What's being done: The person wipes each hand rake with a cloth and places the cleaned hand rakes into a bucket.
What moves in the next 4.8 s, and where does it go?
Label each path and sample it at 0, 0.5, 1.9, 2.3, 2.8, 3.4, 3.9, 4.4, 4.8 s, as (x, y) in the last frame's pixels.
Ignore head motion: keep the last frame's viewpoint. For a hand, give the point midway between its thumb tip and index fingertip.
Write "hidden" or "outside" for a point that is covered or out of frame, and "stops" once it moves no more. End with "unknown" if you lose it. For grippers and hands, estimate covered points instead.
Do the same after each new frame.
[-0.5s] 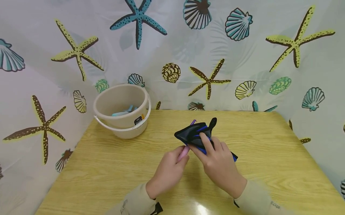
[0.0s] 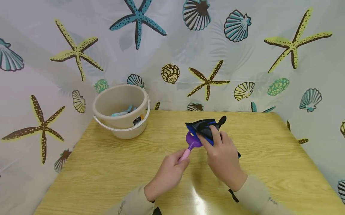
purple hand rake with pink handle: (191, 146) (187, 148) (169, 132) (123, 93) (117, 93) (125, 103) (128, 109) (123, 113) (124, 114)
blue and black cloth: (206, 130) (198, 134) (209, 126) (209, 127) (217, 127) (217, 132) (215, 135) (215, 135) (213, 133)
left hand: (191, 154) (190, 152) (163, 137) (124, 99) (116, 97) (125, 99) (131, 103) (131, 108) (135, 106)
right hand: (203, 137) (197, 139) (207, 127) (208, 129) (215, 130) (215, 134) (214, 137) (213, 138) (212, 135)

